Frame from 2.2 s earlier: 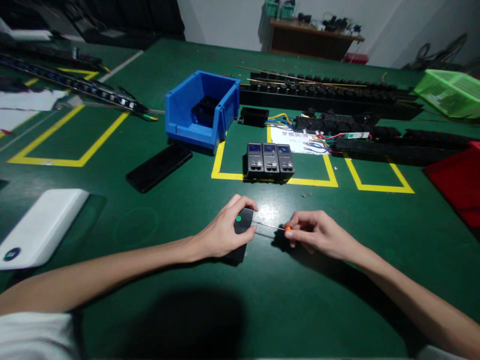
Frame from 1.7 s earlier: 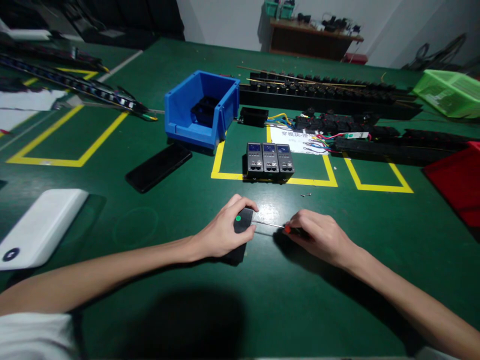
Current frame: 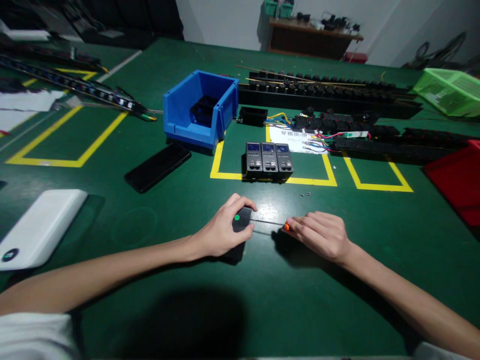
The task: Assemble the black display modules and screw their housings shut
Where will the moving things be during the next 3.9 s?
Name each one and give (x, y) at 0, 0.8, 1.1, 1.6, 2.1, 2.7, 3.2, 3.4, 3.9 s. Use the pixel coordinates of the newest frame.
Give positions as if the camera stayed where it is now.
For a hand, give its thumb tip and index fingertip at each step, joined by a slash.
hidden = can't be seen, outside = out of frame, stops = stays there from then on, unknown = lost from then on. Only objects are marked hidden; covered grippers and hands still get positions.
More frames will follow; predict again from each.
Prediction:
right hand: (292, 230)/(286, 226) (285, 233)/(287, 227) (291, 230)/(291, 230) (286, 234)/(290, 236) (284, 236)/(286, 228) (286, 238)/(290, 234) (283, 235)/(287, 235) (283, 236)/(288, 234) (288, 231)/(286, 228)

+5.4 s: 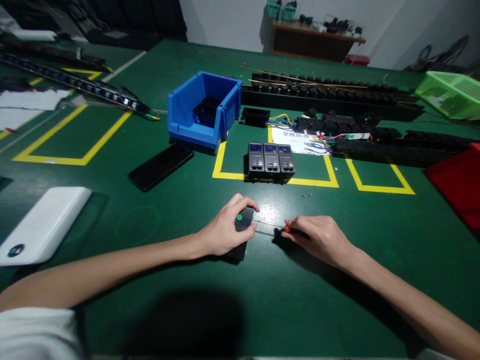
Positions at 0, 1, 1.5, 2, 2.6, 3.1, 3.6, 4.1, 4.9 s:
black display module: (241, 228) (241, 228) (241, 228) (242, 228) (241, 227) (240, 226) (238, 229) (239, 233) (258, 216)
orange and black screwdriver: (289, 229) (288, 228) (289, 228) (289, 229) (294, 221) (292, 212) (287, 212) (291, 215) (291, 215)
left hand: (254, 225)/(258, 213) (254, 225)/(258, 213) (254, 226)/(258, 213) (254, 225)/(259, 213) (254, 225)/(258, 212) (252, 222)/(255, 210) (250, 222)/(253, 203) (249, 239)/(247, 204) (256, 232)/(258, 201)
right hand: (287, 236)/(290, 234) (284, 236)/(287, 232) (285, 237)/(288, 232) (286, 238)/(288, 234) (291, 229)/(292, 226) (289, 217)/(292, 213) (288, 216)/(285, 210) (256, 238)/(250, 212) (261, 235)/(268, 203)

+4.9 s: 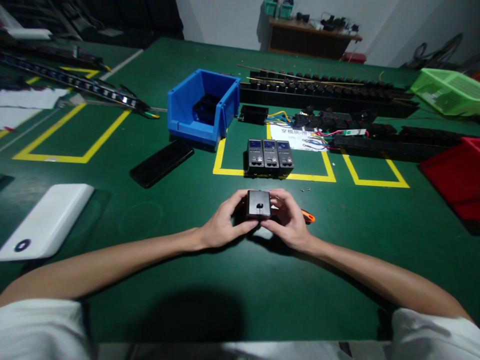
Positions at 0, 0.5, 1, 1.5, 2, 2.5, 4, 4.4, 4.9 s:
black display module: (258, 208) (261, 209) (262, 209) (259, 205) (247, 201) (255, 201) (261, 214) stops
left hand: (256, 224)/(258, 195) (257, 227)/(259, 187) (258, 227)/(259, 186) (261, 224)/(256, 196) (255, 213)/(239, 187) (257, 217)/(249, 192) (253, 234)/(255, 199) stops
right hand: (262, 226)/(267, 196) (266, 226)/(270, 196) (267, 225)/(271, 197) (268, 218)/(269, 191) (263, 217)/(265, 191) (279, 215)/(287, 187) (269, 232)/(278, 202) (269, 233)/(278, 206) (268, 233)/(279, 210)

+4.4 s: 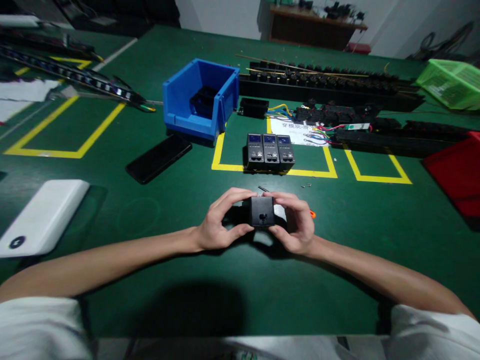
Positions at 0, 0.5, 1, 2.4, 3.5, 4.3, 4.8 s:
black display module: (261, 211) (261, 211) (261, 212) (255, 196) (255, 196) (253, 193) (255, 212)
left hand: (252, 232)/(254, 197) (252, 232)/(254, 196) (253, 230)/(255, 197) (250, 209)/(247, 183) (251, 206)/(247, 184) (253, 205)/(243, 185) (258, 215)/(253, 201)
right hand: (269, 230)/(279, 203) (268, 230)/(279, 207) (269, 230)/(280, 209) (258, 216)/(259, 187) (267, 205)/(277, 179) (266, 205)/(270, 187) (260, 215)/(256, 206)

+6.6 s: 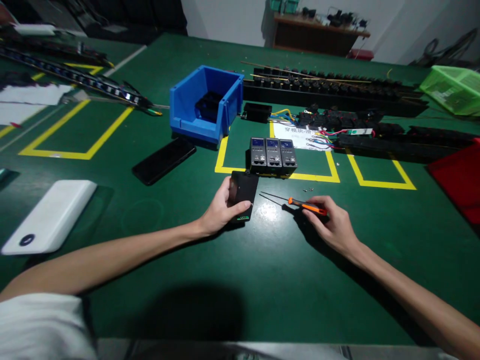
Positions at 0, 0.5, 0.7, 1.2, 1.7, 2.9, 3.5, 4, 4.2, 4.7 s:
orange and black screwdriver: (294, 202) (298, 193) (295, 202) (289, 204) stops
left hand: (250, 203)/(244, 183) (249, 204)/(247, 193) (248, 204)/(249, 193) (249, 204)/(248, 193) (251, 206)/(243, 189) (254, 208)/(241, 187) stops
right hand: (305, 213)/(307, 205) (309, 202)/(311, 195) (307, 207)/(310, 201) (301, 209)/(305, 203) (300, 209)/(304, 204) (302, 210)/(305, 201) (306, 205)/(305, 200) (311, 206)/(310, 197) (311, 204)/(309, 199) (313, 197)/(306, 202)

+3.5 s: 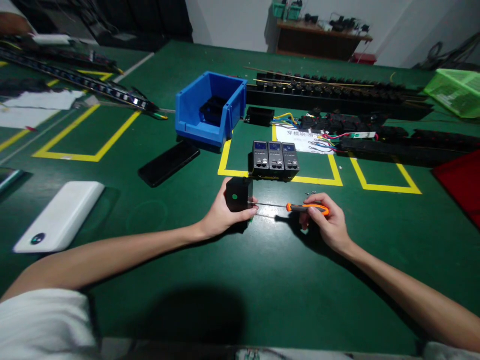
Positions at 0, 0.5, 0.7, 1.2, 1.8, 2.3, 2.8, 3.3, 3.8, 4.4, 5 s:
right hand: (308, 209)/(307, 204) (314, 209)/(313, 200) (314, 207)/(311, 202) (316, 201)/(309, 206) (309, 211)/(309, 204) (308, 206)/(306, 212) (306, 213)/(309, 205) (306, 212)/(310, 208) (306, 208)/(307, 211) (303, 215)/(309, 208) (303, 212)/(306, 214)

